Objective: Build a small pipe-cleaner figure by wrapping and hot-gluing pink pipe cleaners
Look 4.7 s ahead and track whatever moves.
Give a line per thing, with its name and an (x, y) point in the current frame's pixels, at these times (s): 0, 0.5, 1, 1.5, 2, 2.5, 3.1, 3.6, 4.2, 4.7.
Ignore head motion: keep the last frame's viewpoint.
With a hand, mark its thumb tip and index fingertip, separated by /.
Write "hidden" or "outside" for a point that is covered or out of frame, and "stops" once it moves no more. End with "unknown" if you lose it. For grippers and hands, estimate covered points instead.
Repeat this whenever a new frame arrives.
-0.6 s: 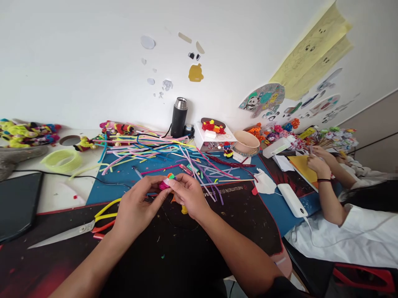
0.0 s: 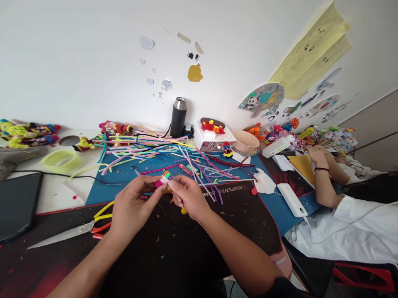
left hand: (166, 186)/(162, 183) (164, 182)/(159, 180) (166, 180)/(160, 181) (165, 181)/(160, 180) (166, 182)/(164, 183) (168, 183)/(170, 188) (169, 188)/(166, 183) (167, 184)/(160, 179) (167, 180)/(163, 178) (168, 181)/(166, 181)

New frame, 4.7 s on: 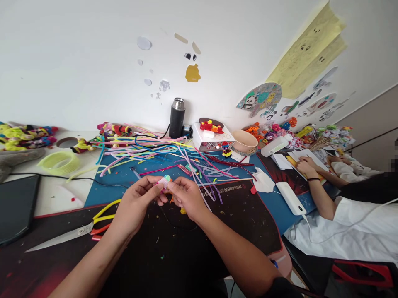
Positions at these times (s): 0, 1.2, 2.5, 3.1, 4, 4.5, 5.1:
small pink multicolored pipe-cleaner figure: (164, 183) (167, 183) (165, 185) (155, 183) (163, 188) (164, 192) (166, 192)
left hand: (167, 181)/(165, 181) (172, 189)/(171, 178) (165, 190)/(168, 181) (165, 184)/(161, 179) (174, 190)/(164, 197) (172, 194)/(162, 199) (173, 196)/(162, 200)
right hand: (168, 183)/(174, 191) (171, 178)/(175, 186) (169, 180)/(172, 190) (170, 180)/(170, 189) (168, 183)/(168, 185) (170, 187)/(161, 192) (170, 188)/(167, 187)

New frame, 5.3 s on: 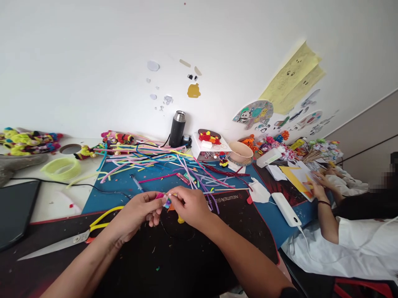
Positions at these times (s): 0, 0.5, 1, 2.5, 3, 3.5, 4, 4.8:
small pink multicolored pipe-cleaner figure: (165, 199) (164, 198) (161, 197) (159, 193) (160, 193) (161, 192) (162, 192) (164, 195)
left hand: (173, 203)/(162, 207) (174, 202)/(163, 205) (171, 199)/(161, 205) (171, 194)/(165, 198) (173, 195)/(164, 203) (172, 193)/(166, 199) (168, 189)/(164, 196) (171, 194)/(168, 194)

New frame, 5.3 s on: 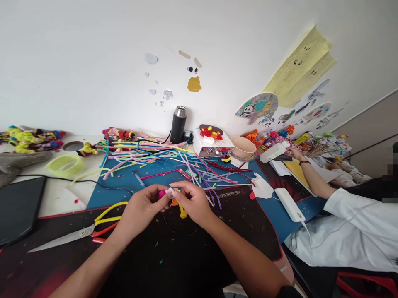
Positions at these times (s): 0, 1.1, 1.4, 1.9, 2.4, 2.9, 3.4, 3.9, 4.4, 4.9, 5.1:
small pink multicolored pipe-cleaner figure: (167, 193) (165, 194) (156, 184) (142, 177) (168, 199) (172, 198) (166, 196) (153, 183) (152, 184) stops
yellow hot glue gun: (180, 208) (180, 208) (180, 208) (176, 197) (179, 188) (183, 176) (185, 176) (182, 179) (178, 180) stops
left hand: (175, 192)/(172, 194) (172, 194)/(169, 195) (165, 183)/(160, 185) (150, 174)/(146, 177) (178, 199)/(171, 200) (175, 197)/(178, 194) (170, 196)/(171, 193) (159, 179)/(157, 184) (162, 182)/(157, 186) stops
right hand: (172, 192)/(169, 187) (175, 188)/(173, 190) (176, 198)/(178, 194) (175, 207)/(182, 205) (181, 196)/(185, 199) (182, 184)/(184, 187) (180, 184)/(173, 183) (184, 189)/(179, 192) (181, 187)/(178, 197) (178, 192)/(188, 210) (179, 192)/(188, 210)

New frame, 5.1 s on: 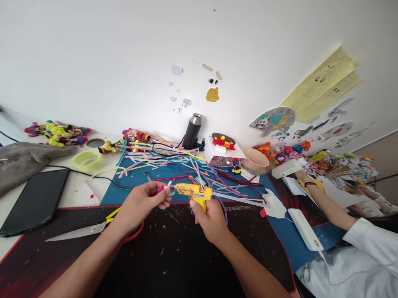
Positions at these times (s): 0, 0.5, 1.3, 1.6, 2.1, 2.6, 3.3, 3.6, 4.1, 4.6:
yellow hot glue gun: (195, 193) (196, 194) (197, 194) (199, 193) (200, 193) (201, 193) (204, 192) (201, 194) stops

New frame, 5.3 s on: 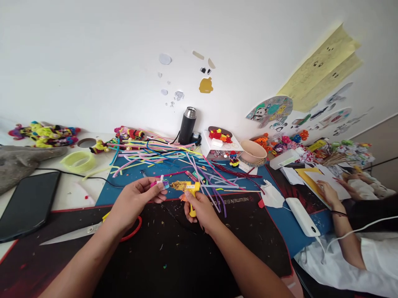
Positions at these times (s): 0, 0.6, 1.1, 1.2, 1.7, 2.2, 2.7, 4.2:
small pink multicolored pipe-cleaner figure: (160, 184) (162, 186) (165, 190) (169, 193) (173, 197) (175, 199) (175, 200) (175, 202)
yellow hot glue gun: (188, 190) (186, 192) (183, 196) stops
left hand: (168, 182)/(165, 186) (169, 185)/(166, 189) (173, 187)/(168, 192) (175, 191)/(170, 194) (180, 201)/(173, 201) (181, 200)/(176, 206) stops
right hand: (185, 189)/(182, 199) (184, 190)/(183, 202) (187, 199)/(187, 197) (181, 203)/(180, 193) (170, 206)/(172, 190) (171, 205)/(173, 194) (173, 205)/(173, 195) (173, 205)/(170, 197)

